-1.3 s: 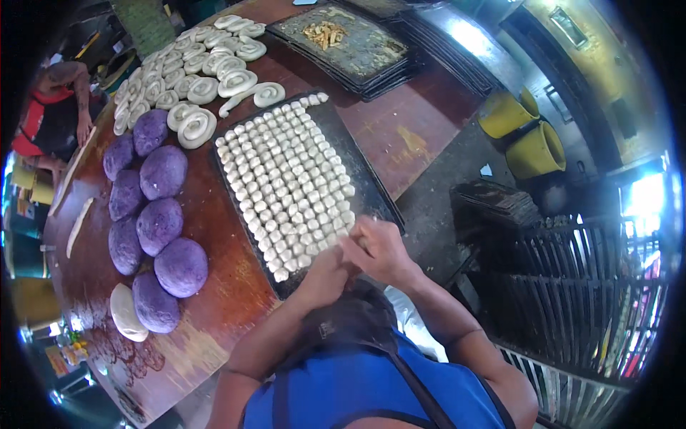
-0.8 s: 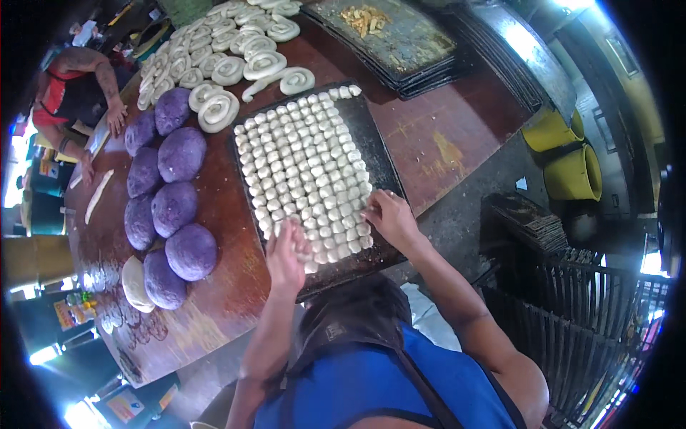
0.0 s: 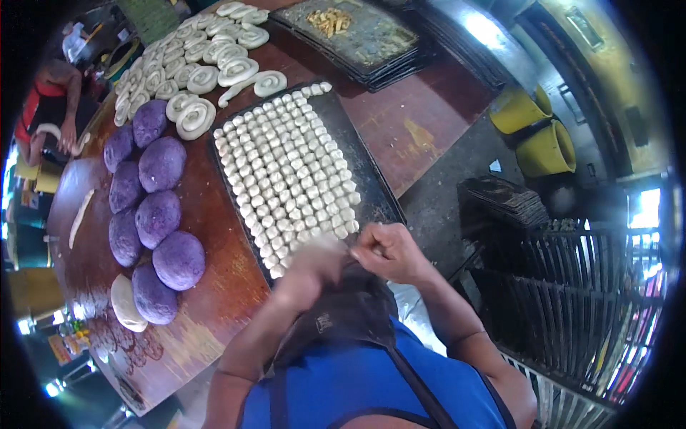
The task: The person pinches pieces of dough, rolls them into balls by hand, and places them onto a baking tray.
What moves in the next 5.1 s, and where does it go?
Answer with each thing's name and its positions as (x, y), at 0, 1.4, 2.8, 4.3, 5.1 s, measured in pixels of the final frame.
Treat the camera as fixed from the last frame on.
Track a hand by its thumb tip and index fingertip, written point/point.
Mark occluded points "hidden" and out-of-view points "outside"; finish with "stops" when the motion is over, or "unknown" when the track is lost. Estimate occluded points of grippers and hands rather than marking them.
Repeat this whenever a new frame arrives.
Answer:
coiled white dough rope: (265, 84) (265, 84) (161, 161) (227, 271) (240, 217)
short white dough strip: (322, 252) (302, 250) (181, 232) hidden hidden
left hand: (322, 244)/(327, 245) (295, 246)/(306, 256) (205, 218)/(166, 221) (266, 274)/(269, 260) (268, 204)/(278, 209)
right hand: (356, 244)/(364, 240) (365, 230)/(370, 221) (170, 172)/(159, 145) (253, 271)/(236, 254) (308, 104)/(311, 98)

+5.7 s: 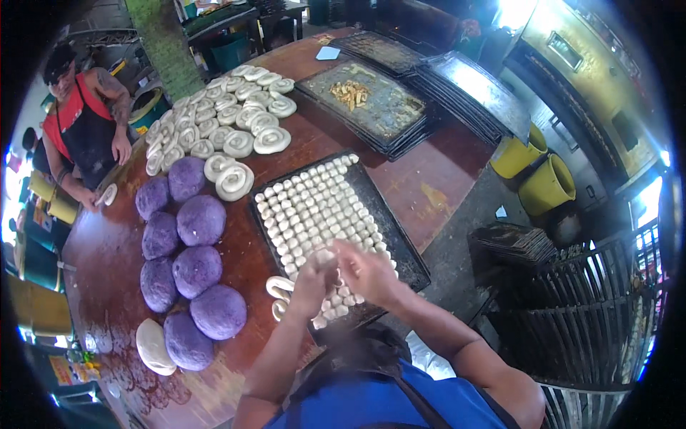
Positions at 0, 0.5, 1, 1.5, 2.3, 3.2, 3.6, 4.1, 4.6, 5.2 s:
coiled white dough rope: (284, 291) (294, 266) (287, 287) (299, 249) (291, 290) (291, 290) (293, 295) (315, 266) (293, 301) (306, 276)
left hand: (328, 266)/(337, 257) (322, 238)/(328, 255) (340, 268)/(340, 250) (298, 228)/(301, 237) (332, 261)/(339, 255) (344, 276)/(339, 260) (343, 274)/(352, 267) (299, 237)/(307, 237) (343, 273)/(351, 267) (315, 247)/(323, 252)
right hand: (335, 263)/(331, 247) (342, 184)/(346, 179) (342, 270)/(335, 255) (353, 216)/(358, 215) (343, 257)/(338, 243) (347, 270)/(342, 254) (340, 249)/(343, 237) (353, 202)/(357, 196) (349, 269)/(347, 254) (361, 207)/(364, 200)

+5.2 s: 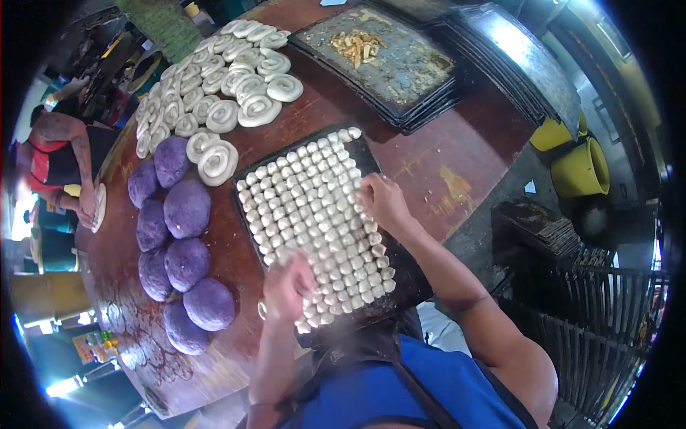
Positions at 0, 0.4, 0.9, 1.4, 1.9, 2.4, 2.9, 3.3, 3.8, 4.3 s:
coiled white dough rope: (284, 290) (266, 319) (278, 297) (281, 298) (281, 305) (308, 284) (276, 312) (275, 292) (293, 299) (282, 311)
left hand: (296, 255)/(306, 259) (326, 294)/(329, 276) (276, 256)/(282, 276) (332, 289)/(318, 253) (344, 303)/(355, 296) (290, 254)/(294, 245) (328, 291)/(342, 286) (317, 277)/(321, 293) (336, 312)/(335, 286) (327, 297)/(336, 299)
right hand: (360, 193)/(364, 185) (322, 315)/(316, 293) (359, 250)/(366, 251) (342, 289)/(349, 256) (334, 281)/(338, 270) (367, 220)/(374, 205) (326, 313)/(325, 291) (376, 232)/(382, 231) (341, 328)/(334, 310) (353, 297)/(361, 296)

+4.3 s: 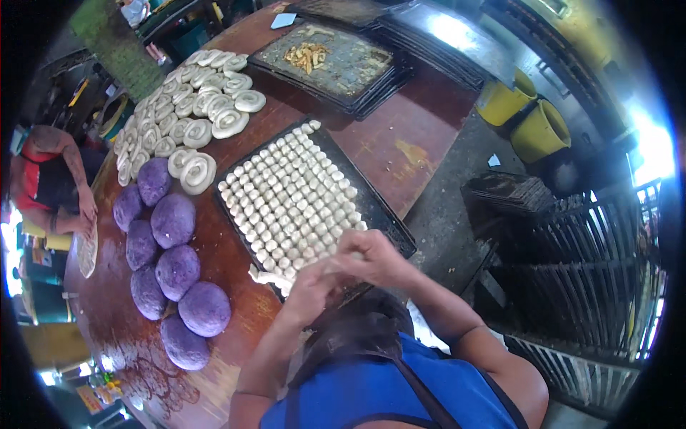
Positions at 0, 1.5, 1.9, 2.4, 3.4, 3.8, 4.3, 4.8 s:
coiled white dough rope: (277, 279) (311, 257) (322, 261) (323, 269) (337, 271) (315, 271) (313, 276) (311, 277)
left hand: (317, 259)/(326, 259) (331, 252)/(336, 263) (352, 286)/(352, 269) (311, 254)/(321, 263) (369, 276)/(376, 278) (334, 279)/(344, 286) (341, 288)/(346, 275) (305, 266)/(315, 277)
right hand: (341, 253)/(349, 252) (362, 211)/(365, 204) (353, 286)/(343, 267) (367, 253)/(371, 252) (355, 268)/(363, 257) (374, 236)/(378, 228) (346, 300)/(341, 278) (369, 260)/(375, 254)

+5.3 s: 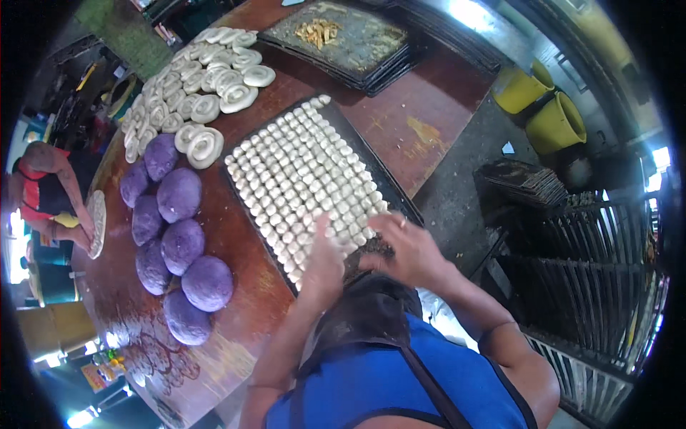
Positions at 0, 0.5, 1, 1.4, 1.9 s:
coiled white dough rope: (337, 247) (319, 232) (306, 235) (329, 211) (280, 214)
left hand: (333, 252)/(321, 224) (331, 232)/(344, 233) (281, 216)/(288, 211) (337, 222)/(337, 210) (291, 202)/(297, 198)
right hand: (362, 262)/(364, 240) (320, 224)/(327, 213) (320, 110)/(320, 103) (332, 225)/(322, 204) (333, 155)/(339, 152)

